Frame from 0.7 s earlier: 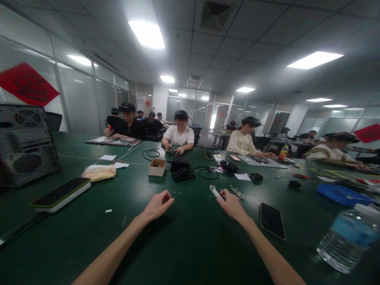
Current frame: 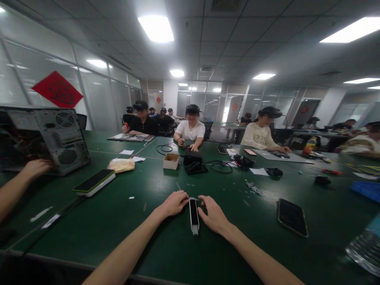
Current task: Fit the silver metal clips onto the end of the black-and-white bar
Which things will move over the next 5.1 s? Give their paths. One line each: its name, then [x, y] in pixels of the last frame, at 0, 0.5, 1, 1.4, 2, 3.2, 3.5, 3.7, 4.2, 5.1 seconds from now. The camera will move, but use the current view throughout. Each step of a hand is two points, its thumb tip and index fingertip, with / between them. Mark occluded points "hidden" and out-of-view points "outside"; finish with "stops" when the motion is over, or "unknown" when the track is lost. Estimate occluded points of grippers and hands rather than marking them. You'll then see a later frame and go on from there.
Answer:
bunch of silver metal clips: [252, 187] [252, 187] [252, 187] [252, 187] [252, 187] [252, 187] [252, 187] [252, 187] [219, 200] [219, 200]
right hand: [199, 209]/[198, 200] [202, 204]/[199, 204] [223, 191]/[235, 185] [243, 182]/[258, 182] [235, 183]/[237, 179] [225, 187]/[225, 181] [229, 180]/[230, 177] [228, 186]/[227, 184] [215, 203]/[214, 193] [214, 202]/[211, 197]

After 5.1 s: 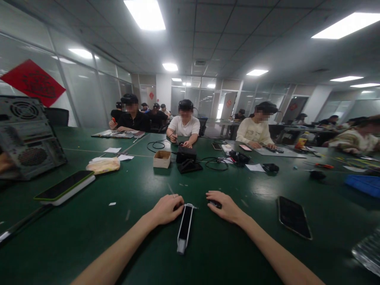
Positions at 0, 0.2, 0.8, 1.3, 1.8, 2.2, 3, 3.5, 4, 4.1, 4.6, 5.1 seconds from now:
right hand: [209, 205]/[206, 198] [224, 187]/[222, 182] [242, 184]/[242, 183] [237, 197]/[234, 199] [233, 197]/[235, 199] [202, 202]/[196, 201] [197, 208]/[192, 207] [195, 209]/[191, 208] [214, 197]/[210, 196] [224, 195]/[220, 195] [231, 202]/[229, 203] [231, 204]/[230, 203]

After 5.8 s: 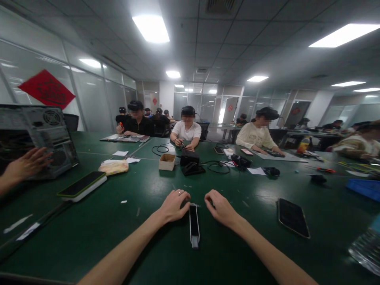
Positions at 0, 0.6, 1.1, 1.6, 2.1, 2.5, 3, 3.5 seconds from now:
left hand: [189, 204]/[190, 201] [195, 207]/[195, 206] [181, 199]/[184, 200] [182, 205]/[186, 206] [183, 207]/[186, 206] [185, 207]/[186, 206] [186, 206]/[187, 205] [188, 206]/[190, 206]
right hand: [209, 200]/[207, 202] [200, 208]/[198, 209] stops

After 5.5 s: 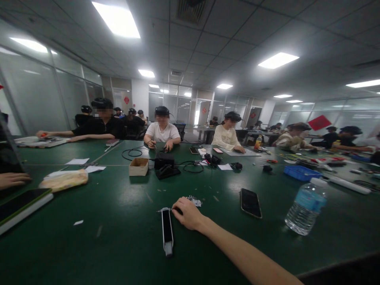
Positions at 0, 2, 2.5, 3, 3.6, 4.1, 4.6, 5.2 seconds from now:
right hand: [174, 211]/[172, 211] [174, 212]/[172, 213] [174, 212]/[173, 213] [179, 205]/[179, 204] [208, 197]/[206, 198] [205, 200]/[205, 203] [195, 207]/[194, 201] [193, 203]/[194, 200]

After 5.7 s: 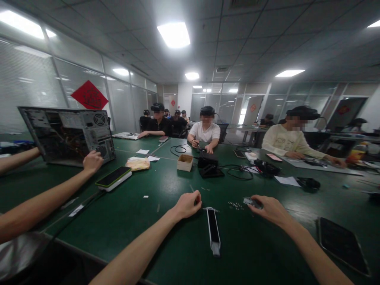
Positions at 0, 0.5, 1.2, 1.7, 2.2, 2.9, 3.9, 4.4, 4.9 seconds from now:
bunch of silver metal clips: [252, 203] [264, 205] [259, 205] [259, 206] [259, 205] [260, 204] [264, 203] stops
left hand: [201, 203]/[201, 202] [201, 204]/[201, 203] [203, 204]/[202, 203] [203, 204]/[202, 204] [203, 204]/[202, 204] [202, 202]/[201, 202] [204, 209]/[204, 210] stops
right hand: [250, 205]/[250, 202] [265, 208]/[265, 206] [262, 201]/[262, 200] [262, 202]/[259, 194] [265, 202]/[262, 201] [264, 210]/[266, 217] [222, 211]/[217, 210] [221, 211]/[217, 210] [219, 212]/[215, 209]

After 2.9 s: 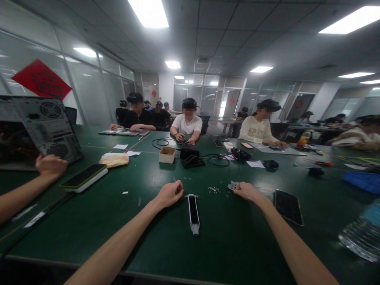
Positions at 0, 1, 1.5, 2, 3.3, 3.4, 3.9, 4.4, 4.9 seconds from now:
left hand: [182, 191]/[181, 191] [184, 197]/[184, 198] stops
right hand: [236, 191]/[238, 196] [201, 196]/[196, 196] [200, 197]/[196, 196] [198, 198]/[194, 195] [219, 189]/[219, 190] [219, 189]/[219, 192] [217, 193]/[219, 196] [215, 193]/[219, 200] [218, 193]/[219, 195]

